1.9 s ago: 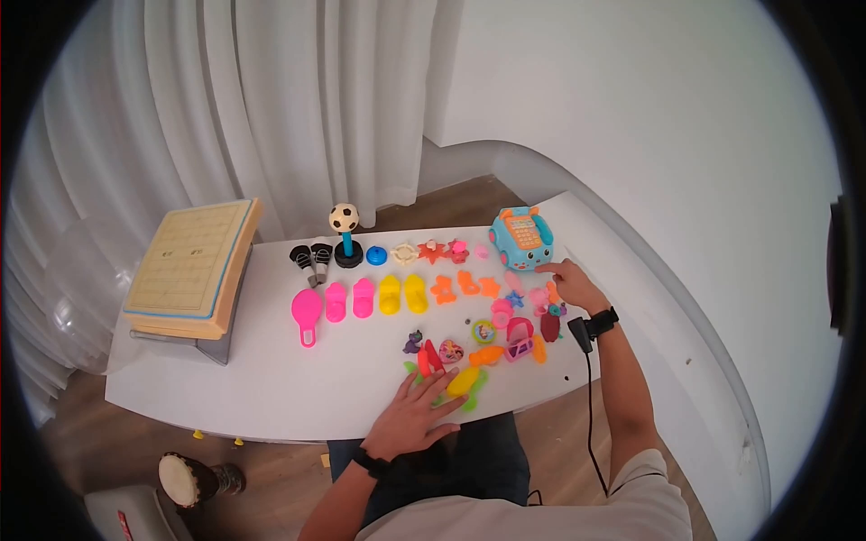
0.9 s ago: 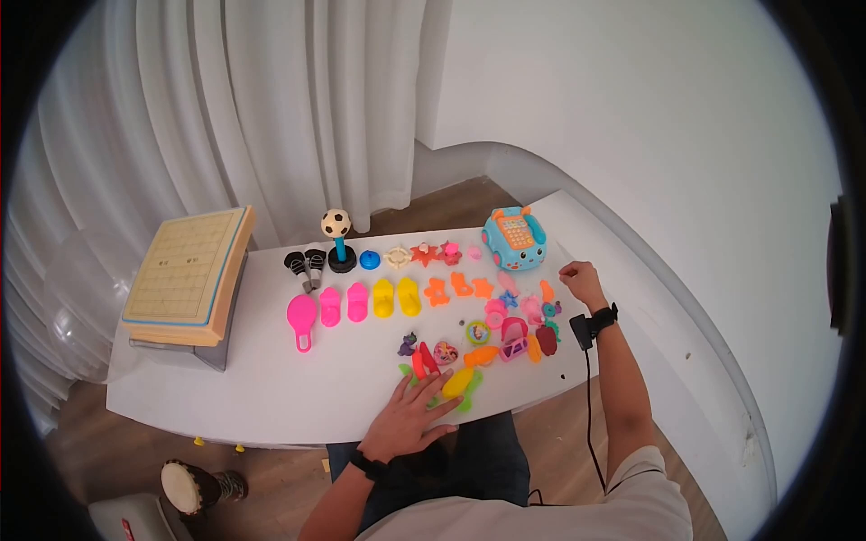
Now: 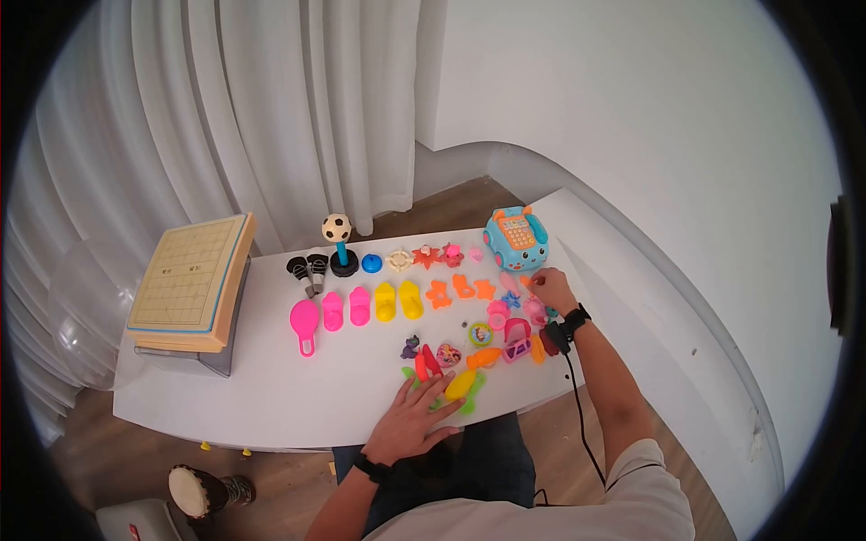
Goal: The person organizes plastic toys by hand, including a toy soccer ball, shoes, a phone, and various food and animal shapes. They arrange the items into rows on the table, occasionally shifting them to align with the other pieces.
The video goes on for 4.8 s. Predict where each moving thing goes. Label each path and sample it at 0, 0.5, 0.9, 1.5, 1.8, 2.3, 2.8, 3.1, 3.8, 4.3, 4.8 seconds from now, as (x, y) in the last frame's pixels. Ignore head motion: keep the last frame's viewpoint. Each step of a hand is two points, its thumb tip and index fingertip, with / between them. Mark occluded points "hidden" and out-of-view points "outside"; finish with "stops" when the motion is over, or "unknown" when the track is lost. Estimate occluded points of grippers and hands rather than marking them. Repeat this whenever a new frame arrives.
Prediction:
small orange toy mold: (528, 283) hidden hidden hidden (528, 285) (505, 279) stops
pale pink plastic toy: (509, 283) (505, 278) (500, 277) (498, 277) (533, 270) (514, 279) (534, 275) (535, 278) stops
right hand: (526, 285)/(532, 280) (506, 283)/(518, 277) (514, 283)/(518, 276) (514, 281)/(512, 276) (539, 277)/(535, 270) (516, 290)/(516, 280) (544, 285)/(547, 282) (548, 287)/(549, 286) (531, 282)/(540, 278) (528, 287)/(542, 285) (551, 270)/(558, 268)

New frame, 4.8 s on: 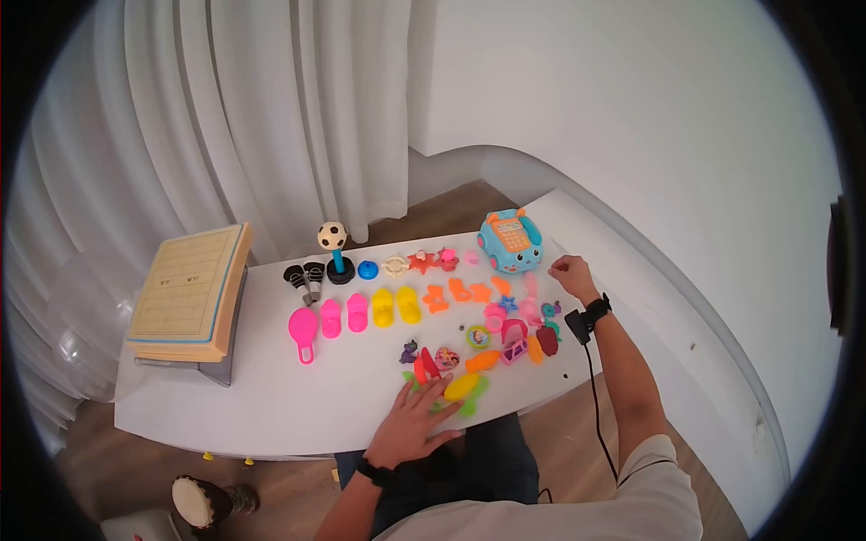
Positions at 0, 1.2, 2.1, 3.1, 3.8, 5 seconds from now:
small teal and purple toy: (549, 310) (548, 304) (544, 284) stops
dark purple animal figure: (409, 352) (409, 352) (409, 352) (409, 352) (409, 352) (404, 378)
red toy chili pepper: (419, 371) (419, 371) (423, 375) (395, 403) (402, 402) (398, 388)
red toy knife: (429, 362) (429, 362) (434, 370) (415, 376) (399, 379) (412, 377)
green toy knife: (407, 376) (407, 376) (428, 405) (420, 413) (409, 407) (409, 407)
left hand: (459, 433)/(461, 403) (458, 433)/(460, 403) (438, 417)/(438, 391) (403, 399)/(388, 370) (400, 410)/(399, 388) (379, 383)/(369, 375)
right hand: (546, 271)/(553, 269) (556, 311)/(553, 291) (537, 362)/(537, 356) (448, 397)/(450, 373) (423, 392)/(417, 377) (413, 413)/(407, 400)

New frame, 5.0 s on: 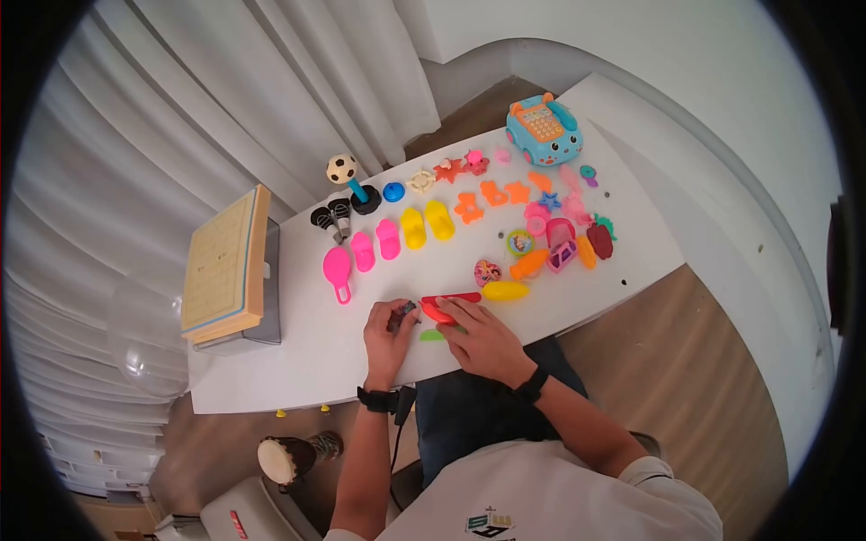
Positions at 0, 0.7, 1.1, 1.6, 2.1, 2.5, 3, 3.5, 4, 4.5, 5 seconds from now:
dark purple animal figure: (402, 314) (387, 320) (339, 334) (336, 332) (334, 328) (333, 332) (333, 326) (337, 332) (339, 328) (343, 329) (348, 324)
yellow toy corn: (505, 291) (505, 291) (505, 291) (505, 291) (505, 291) (505, 291) (485, 315) (484, 315) (475, 315) (479, 316) (494, 320)
green toy fork: hidden hidden hidden (515, 348) (531, 305) (532, 306) (529, 296) stops
left hand: (416, 312)/(406, 304) (411, 311)/(403, 303) (358, 324)/(355, 314) (346, 325)/(345, 313) (348, 323)/(341, 313) (351, 329)/(342, 317) (355, 325)/(335, 312) (353, 331)/(336, 319) (352, 326)/(340, 315) (357, 326)/(335, 313) (384, 345)/(376, 333)
right hand: (452, 340)/(444, 328) (492, 387)/(474, 371) (478, 383)/(476, 374) (521, 378)/(507, 372) (559, 334)/(536, 326) (545, 329)/(525, 321) (508, 337)/(496, 321) (500, 328)/(492, 312) (494, 327)/(484, 311) (494, 326)/(486, 307) (510, 325)/(492, 304)

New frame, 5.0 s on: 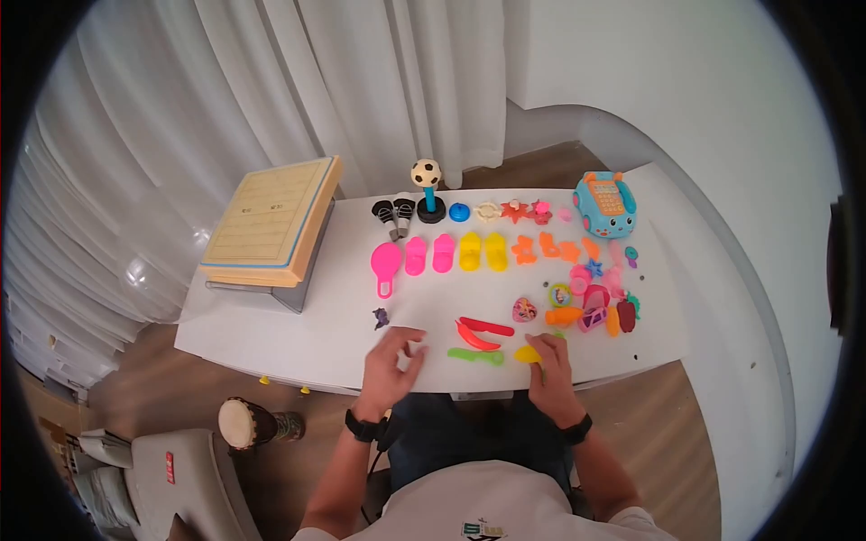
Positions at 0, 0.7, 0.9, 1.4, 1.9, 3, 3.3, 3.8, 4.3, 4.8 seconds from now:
orange toy carrot: (564, 316) (569, 313) (559, 309) (417, 313) (393, 303) (407, 311) (418, 310) (414, 317) (419, 306) (415, 307)
yellow toy corn: (528, 354) (622, 350) (621, 338) (443, 305) (419, 308) (412, 318) (412, 329) (424, 322) (433, 312) (432, 309)
left hand: (421, 348)/(417, 334) (549, 324)/(555, 305) (534, 321)/(542, 303) (405, 295)/(412, 296) (420, 337)/(424, 314) (388, 338)/(364, 323) (389, 328)/(370, 314) (399, 355)/(380, 335) (435, 351)/(419, 321) (433, 352)/(419, 323)
right hand: (536, 364)/(531, 341) (614, 361)/(638, 346) (615, 351)/(632, 331) (454, 314)/(454, 294) (439, 321)/(438, 293) (416, 331)/(401, 301) (417, 338)/(400, 314) (426, 340)/(413, 302) (433, 329)/(432, 290) (434, 330)/(432, 285)

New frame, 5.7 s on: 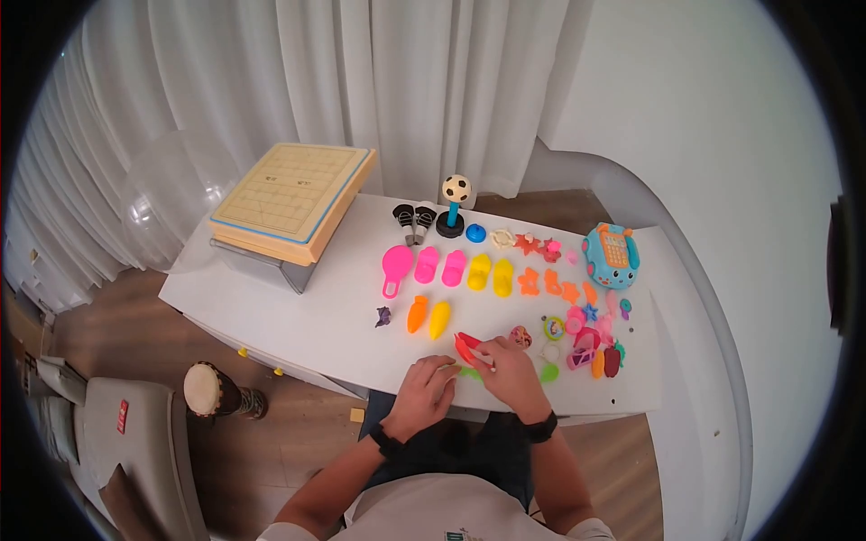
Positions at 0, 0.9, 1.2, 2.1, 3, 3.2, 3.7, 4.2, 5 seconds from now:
red toy chili pepper: (468, 354) (466, 324) stops
red toy knife: (472, 341) (472, 341) (472, 341) (512, 324) (498, 333) stops
green toy knife: (468, 373) (468, 373) (468, 373) (468, 373) (468, 373) (468, 373) (500, 384) (507, 370) (526, 329)
green toy fork: (548, 373) (548, 373) (548, 373) (548, 373) (548, 373) (548, 373) (548, 372) (546, 370) (563, 363)
left hand: (450, 384)/(458, 372) (495, 402)/(500, 372) (498, 401)/(503, 366) (478, 398)/(484, 382) (487, 393)/(495, 375) (478, 384)/(485, 373) (474, 383)/(478, 371) stops
right hand: (480, 360)/(483, 349) (466, 323)/(473, 310) (485, 319)/(498, 302) (497, 347)/(506, 341) (575, 373)/(577, 367) (559, 394)/(560, 386) (533, 399)/(537, 381) (503, 419)/(513, 395) (500, 367)/(524, 347)

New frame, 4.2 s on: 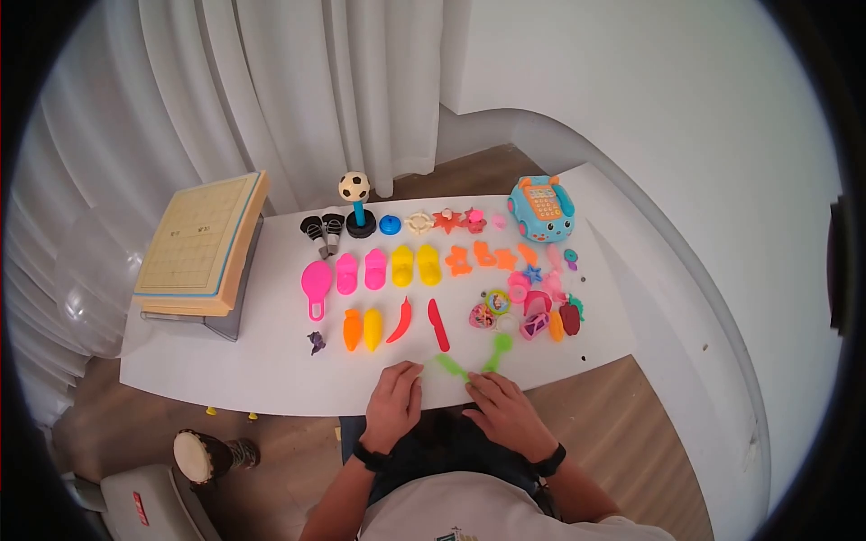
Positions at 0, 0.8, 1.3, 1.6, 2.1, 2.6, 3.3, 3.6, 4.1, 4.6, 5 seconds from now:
green toy knife: (453, 367) (464, 315) stops
green toy fork: (498, 352) (514, 340) (509, 343) (507, 345) stops
pink heart-shaped princess box: (482, 315) (482, 315) (483, 315) (483, 313) (364, 369) (317, 387) (320, 383) stops
round green princess box: (498, 302) (498, 302) (498, 302) (498, 302) (498, 302) (498, 302) (495, 299) (471, 311) (367, 379) (354, 384) (356, 386)
left hand: (417, 383)/(419, 368) (420, 383)/(421, 370) (421, 383)/(422, 371) (420, 383)/(421, 370) (351, 407)/(343, 401) (330, 411)/(293, 392) (335, 392)/(289, 370) (333, 395)/(290, 372) stops
right hand: (468, 414)/(471, 387) (448, 362)/(467, 334) (481, 326)/(489, 308) (481, 321)/(491, 308) (365, 381)/(364, 360) (361, 372)/(363, 356) (500, 311)/(499, 281) (466, 330)/(467, 298) (371, 390)/(376, 356) (364, 400)/(351, 377) (426, 390)/(419, 370)

